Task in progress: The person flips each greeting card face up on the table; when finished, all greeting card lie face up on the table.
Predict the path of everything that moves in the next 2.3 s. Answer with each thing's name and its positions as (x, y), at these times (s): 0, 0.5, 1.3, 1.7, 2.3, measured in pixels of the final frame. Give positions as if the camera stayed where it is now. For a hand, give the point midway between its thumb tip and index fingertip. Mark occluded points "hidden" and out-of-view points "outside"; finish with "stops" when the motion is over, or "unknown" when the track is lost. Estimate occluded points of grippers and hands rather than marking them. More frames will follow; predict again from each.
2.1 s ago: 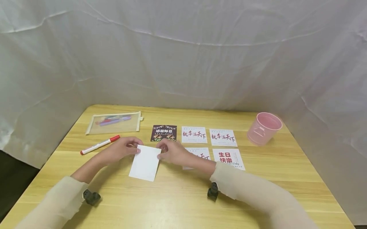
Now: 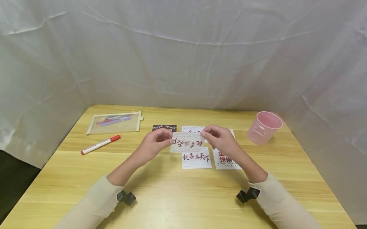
white greeting card with red calligraphy: (188, 142) (188, 155) (181, 135) (171, 153) (162, 157)
left hand: (175, 140) (182, 140) (167, 138) (159, 145) (153, 148)
right hand: (203, 134) (190, 140) (200, 131) (181, 139) (174, 148)

